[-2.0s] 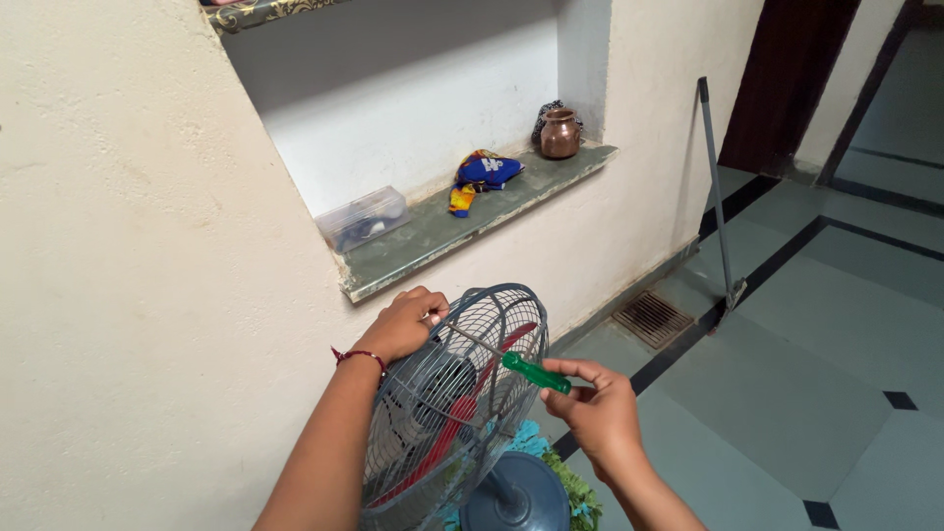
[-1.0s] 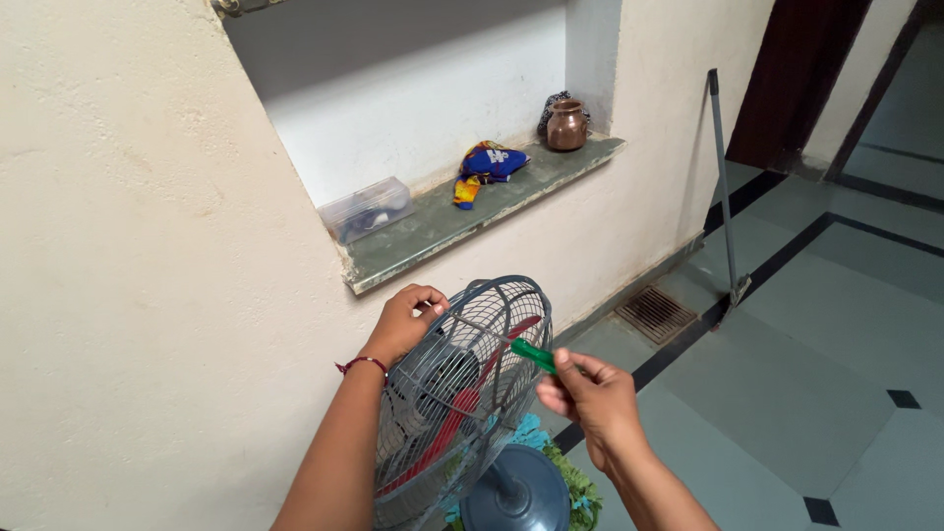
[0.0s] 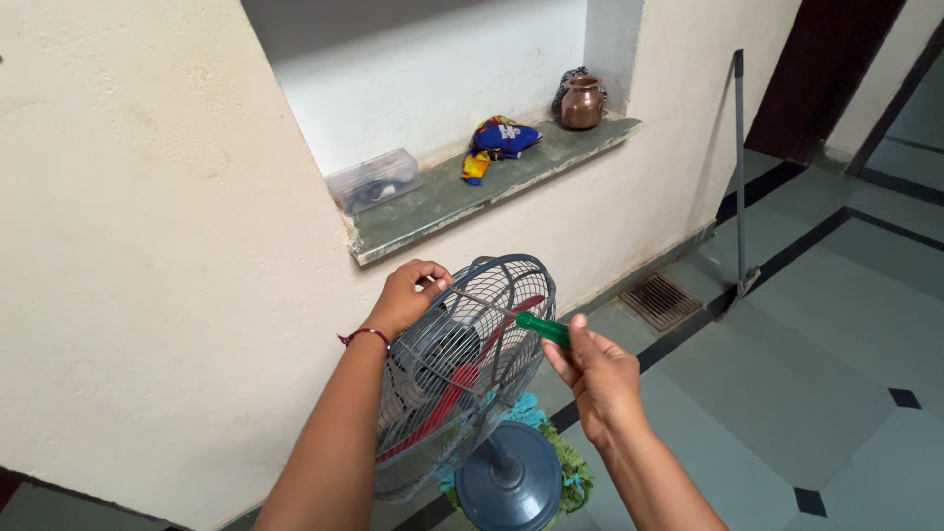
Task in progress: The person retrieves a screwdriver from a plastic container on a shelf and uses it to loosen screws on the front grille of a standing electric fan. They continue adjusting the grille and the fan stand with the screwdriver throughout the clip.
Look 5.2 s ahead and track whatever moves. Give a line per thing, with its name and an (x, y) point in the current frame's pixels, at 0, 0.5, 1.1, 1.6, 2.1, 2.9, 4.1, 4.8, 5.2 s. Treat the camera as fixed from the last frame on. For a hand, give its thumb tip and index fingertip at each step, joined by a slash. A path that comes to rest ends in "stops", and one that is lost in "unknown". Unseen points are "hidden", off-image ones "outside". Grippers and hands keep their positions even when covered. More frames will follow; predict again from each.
green-handled screwdriver: (525, 320) (524, 324) (524, 316) (520, 307) (522, 298) (516, 315) (510, 328) stops
standing fan with red blades: (462, 376) (463, 375) (451, 369) (439, 368) (435, 368) (476, 361) (465, 362) stops
right hand: (573, 321)/(560, 332) (560, 341)/(571, 327) (572, 318)/(578, 315) (573, 302)/(580, 316) (570, 300)/(581, 291) (560, 334)/(566, 316) (552, 350)/(556, 342) stops

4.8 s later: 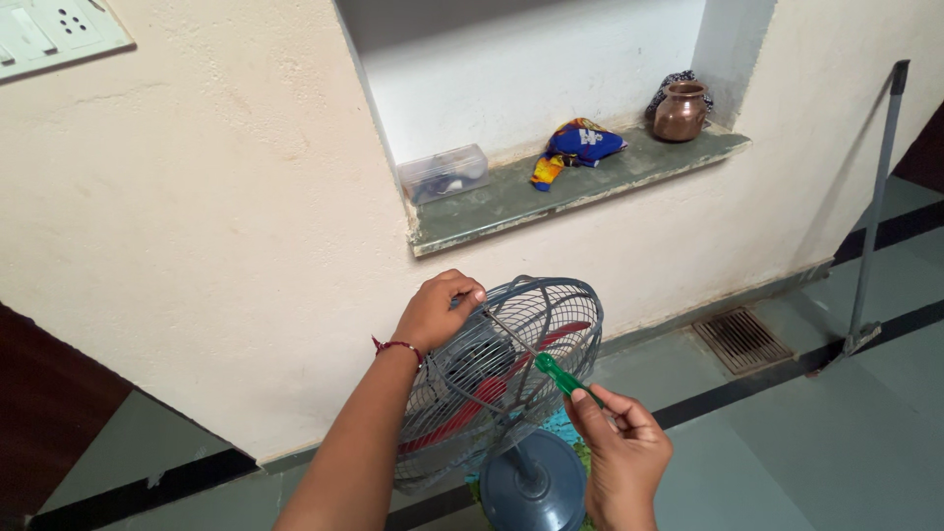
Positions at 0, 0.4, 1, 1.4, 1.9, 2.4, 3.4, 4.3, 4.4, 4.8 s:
right hand: (582, 398)/(590, 388) (584, 398)/(592, 388) (586, 396)/(594, 387) (585, 396)/(592, 387) (585, 398)/(592, 387) (584, 397)/(590, 386) (580, 387)/(573, 389) (568, 404)/(568, 382) (565, 402)/(570, 374) (580, 385)/(575, 373)

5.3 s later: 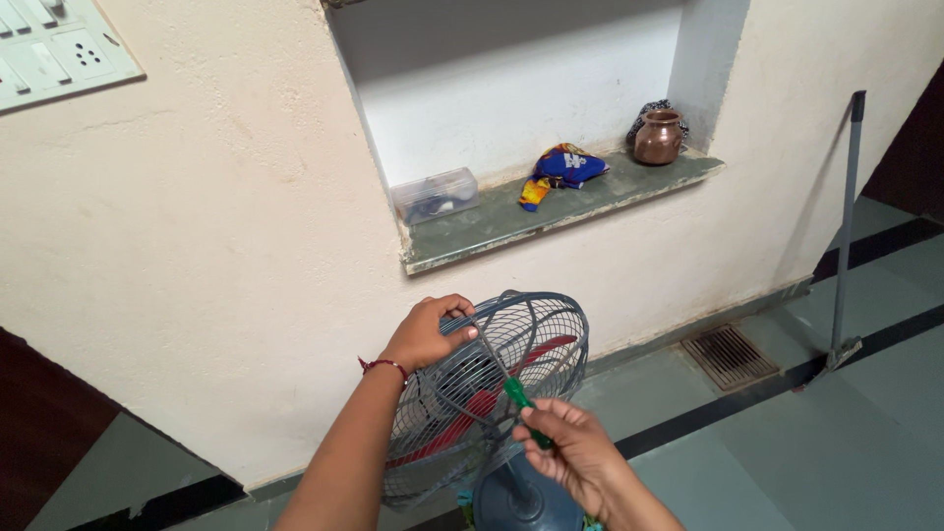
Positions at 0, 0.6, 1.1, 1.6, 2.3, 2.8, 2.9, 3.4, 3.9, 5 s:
green-handled screwdriver: (513, 386) (526, 381) (528, 378) (535, 372) (529, 377) (524, 382) (531, 373) (528, 376) (531, 374) (533, 368)
left hand: (477, 335)/(472, 317) (479, 336)/(474, 317) (479, 336)/(475, 317) (480, 336)/(476, 318) (480, 335)/(475, 317) (481, 335)/(475, 316) (480, 334)/(474, 316) (477, 321)/(474, 317) (454, 293)/(472, 314) (456, 294)/(471, 313)
right hand: (532, 411)/(523, 412) (542, 384)/(532, 397) (534, 397)/(540, 378) (535, 393)/(543, 368) (526, 389)/(542, 387) (521, 391)/(534, 383) (525, 382)/(538, 375) (540, 378)/(536, 375) (542, 378)/(540, 393) (552, 369)/(545, 375)

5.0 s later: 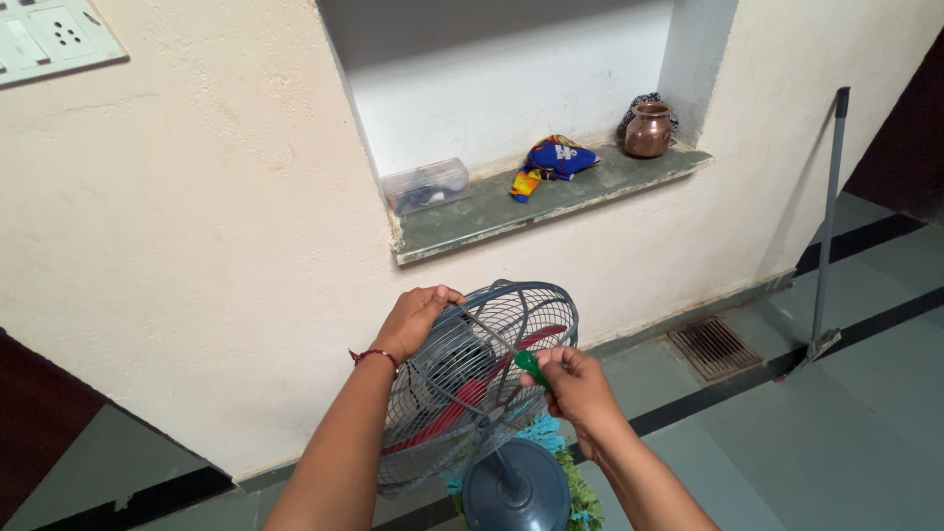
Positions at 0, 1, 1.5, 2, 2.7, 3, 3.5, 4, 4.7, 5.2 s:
green-handled screwdriver: (524, 358) (525, 362) (529, 366) (512, 320) (489, 308) (488, 308) (488, 311) (489, 310) (490, 309) (483, 313)
left hand: (446, 284)/(461, 305) (452, 287)/(466, 305) (469, 312)/(468, 309) (463, 303)/(467, 303) (458, 307)/(465, 303) (459, 307)/(465, 300) (460, 308)/(467, 303) (460, 308)/(466, 300) (459, 309)/(464, 303) (457, 298)/(461, 301)
right hand: (542, 359)/(535, 365) (529, 370)/(539, 370) (534, 385)/(542, 360) (487, 328)/(489, 331) (464, 314)/(473, 320) stops

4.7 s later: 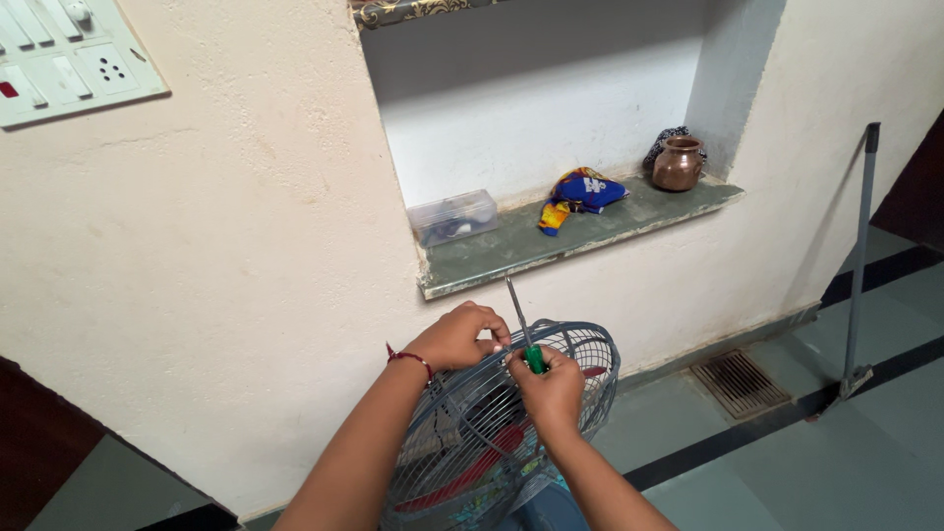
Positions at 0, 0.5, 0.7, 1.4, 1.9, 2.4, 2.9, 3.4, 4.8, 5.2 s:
green-handled screwdriver: (533, 353) (526, 357) (526, 357) (538, 352) (492, 340) (502, 309) (488, 256) (500, 271) (500, 265) (509, 263)
standing fan with red blades: (504, 435) (505, 434) (507, 434) (527, 428) stops
small metal screw: (507, 353) (507, 357) (508, 359) (516, 344) (449, 347) (441, 337) (431, 284) hidden (439, 237) (439, 237)
left hand: (498, 351)/(504, 345) (497, 340)/(501, 343) (499, 344)/(503, 347) (489, 322)/(497, 330) (464, 322)/(471, 324) (447, 313)/(449, 316) (439, 280)/(449, 279) (464, 275)/(475, 265) (466, 287)/(460, 273) (472, 277)/(461, 263)
right hand: (511, 358)/(514, 364) (511, 361)/(522, 361) (513, 360)/(523, 358) (516, 347)/(519, 348) (464, 342)/(474, 332) (473, 307)/(484, 311) (483, 266)/(480, 267) (495, 280)/(499, 282) (493, 275)/(496, 275) (501, 271)/(504, 274)

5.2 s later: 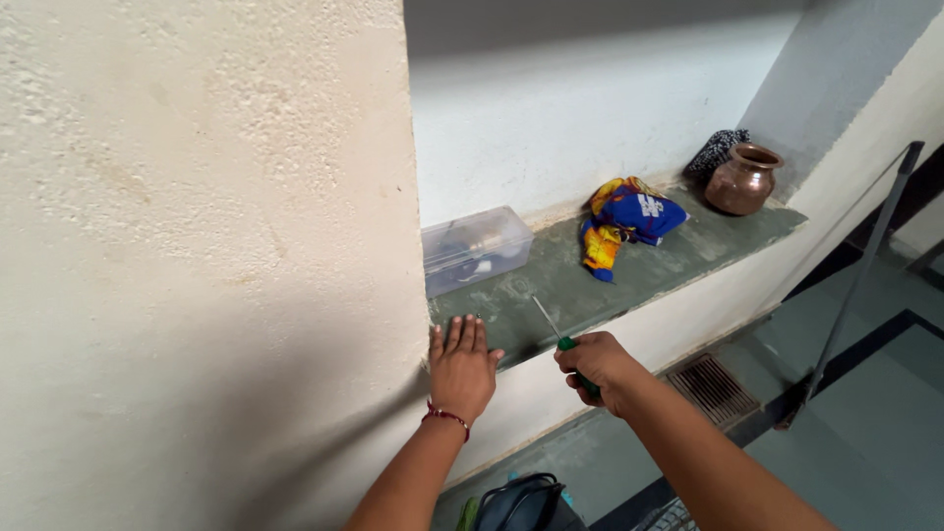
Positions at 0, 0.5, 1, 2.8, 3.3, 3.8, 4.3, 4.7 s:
green-handled screwdriver: (566, 344) (576, 351) (671, 378) outside outside outside outside outside
standing fan with red blades: (538, 510) (538, 510) (538, 510) outside (550, 522) (560, 500) stops
left hand: (499, 351)/(477, 322) (512, 390)/(493, 347) (590, 407)/(577, 362) outside unknown
right hand: (554, 357)/(558, 359) (564, 360)/(568, 361) (676, 394)/(667, 388) outside outside outside outside outside

